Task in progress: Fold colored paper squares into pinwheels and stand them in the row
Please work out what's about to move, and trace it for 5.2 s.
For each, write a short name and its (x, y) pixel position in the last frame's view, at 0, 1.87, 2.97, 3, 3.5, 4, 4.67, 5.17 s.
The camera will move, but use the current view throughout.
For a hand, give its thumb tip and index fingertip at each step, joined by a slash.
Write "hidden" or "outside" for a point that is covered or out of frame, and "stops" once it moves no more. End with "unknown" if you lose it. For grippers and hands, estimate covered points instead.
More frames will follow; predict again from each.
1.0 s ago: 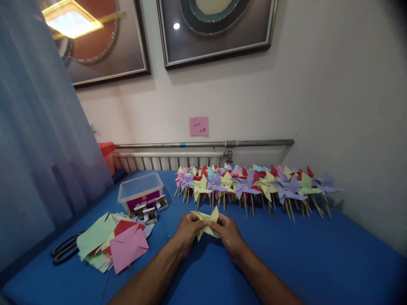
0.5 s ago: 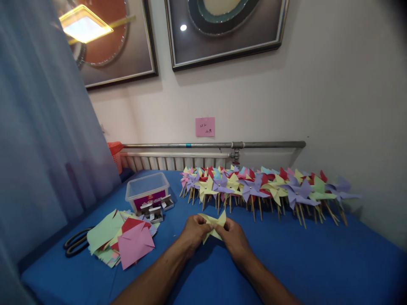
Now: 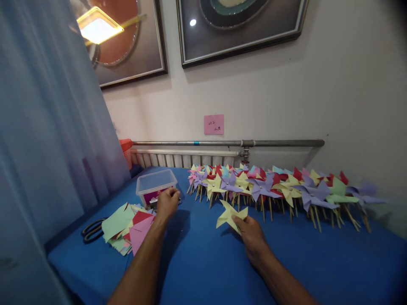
yellow paper pinwheel: (231, 216) (225, 220) (225, 221) (224, 221) (227, 220) hidden hidden (222, 223)
left hand: (179, 194)/(182, 196) (167, 213)/(169, 215) (169, 202)/(170, 208) (171, 203)/(172, 208) (207, 230)/(211, 237) (206, 233)/(210, 239) (219, 222)/(216, 222) (221, 222)/(218, 225)

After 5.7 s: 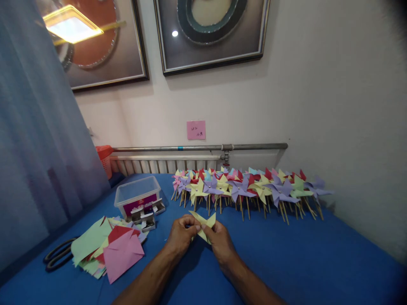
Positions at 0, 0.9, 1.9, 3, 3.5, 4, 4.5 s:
yellow paper pinwheel: (203, 225) (203, 227) (202, 229) (200, 231) (197, 237) (199, 233) (210, 222)
left hand: (202, 225)/(198, 229) (203, 225)/(197, 228) (198, 225)/(197, 229) (203, 230)/(199, 229) (150, 184)/(148, 185) (147, 178)/(145, 181) (184, 212)/(184, 213)
right hand: (199, 221)/(198, 220) (200, 225)/(199, 223) (198, 225)/(201, 228) (197, 227)/(201, 226) (195, 235)/(198, 234) (198, 231)/(200, 230) (208, 221)/(210, 219)

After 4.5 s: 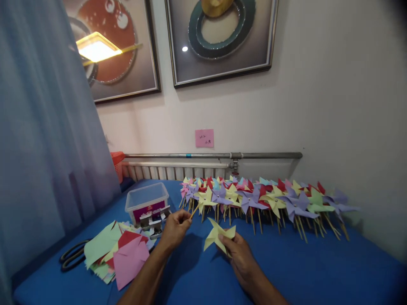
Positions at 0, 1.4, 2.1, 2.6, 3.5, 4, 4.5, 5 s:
yellow paper pinwheel: (219, 235) (220, 233) (219, 232) (220, 233) (222, 231) (223, 229) (208, 209) (206, 207)
thin wooden stick: (192, 215) (205, 242) (205, 241) (206, 242) (210, 243) (213, 245) (204, 234) (206, 232)
left hand: (192, 222)/(192, 223) (205, 246)/(205, 245) (205, 245)/(206, 246) (204, 246)/(206, 247) (207, 245)/(207, 250) (209, 252)/(210, 254) (207, 235)/(201, 238) (210, 235)/(205, 236)
right hand: (217, 233)/(219, 231) (218, 231)/(222, 229) (218, 231)/(220, 230) (218, 231)/(221, 229) (221, 229)/(224, 229) (222, 227)/(225, 225) (223, 223)/(224, 224) (207, 243)/(208, 249)

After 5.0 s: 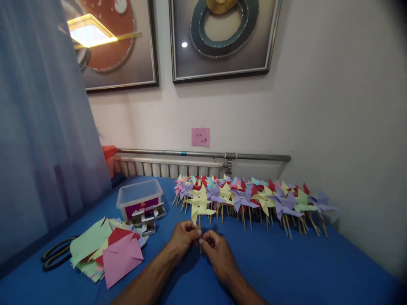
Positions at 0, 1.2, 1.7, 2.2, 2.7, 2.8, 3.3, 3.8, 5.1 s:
yellow paper pinwheel: (200, 204) (244, 204) (326, 210) (314, 204) stops
thin wooden stick: (200, 229) (246, 226) (330, 234) (324, 228) stops
red paper square: (118, 236) (118, 236) (118, 236) (118, 236) (118, 236) (118, 236) (118, 236) (118, 236) (130, 239)
left hand: (204, 232)/(198, 232) (198, 238)/(195, 242) (196, 240)/(195, 245) (197, 240)/(196, 246) (198, 241)/(196, 246) (197, 241)/(197, 246) (197, 241)/(196, 247) (193, 236)/(194, 243) (133, 238)/(131, 229)
right hand: (200, 239)/(201, 245) (254, 233)/(253, 237) (333, 240)/(327, 243) (328, 238)/(322, 240) (325, 235)/(321, 238) (325, 236)/(321, 238) (329, 231)/(325, 236) (181, 265)/(187, 258) (193, 244)/(192, 247)

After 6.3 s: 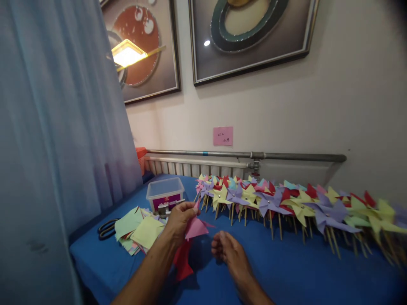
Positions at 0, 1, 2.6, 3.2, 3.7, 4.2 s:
pink paper square: (196, 225) (224, 230) (227, 234) (230, 234) (230, 234) (227, 230)
left hand: (201, 208)/(197, 207) (226, 230)/(221, 225) (220, 226)/(218, 227) (221, 230)/(226, 235) (224, 231)/(227, 234) (228, 229)/(221, 233)
right hand: (220, 229)/(213, 239) (228, 225)/(225, 226) (227, 231)/(226, 231) unknown

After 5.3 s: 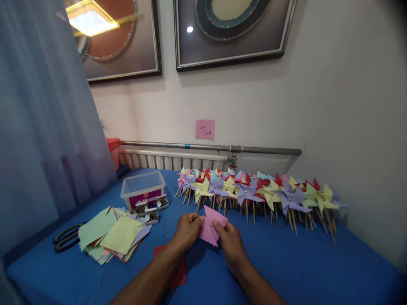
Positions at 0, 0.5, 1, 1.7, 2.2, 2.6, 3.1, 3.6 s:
left hand: (205, 215)/(202, 226) (204, 217)/(203, 227) (209, 222)/(206, 224) (206, 225)/(206, 219) (206, 223)/(209, 222) (204, 221)/(208, 223) (202, 217)/(205, 222) (201, 217)/(206, 218)

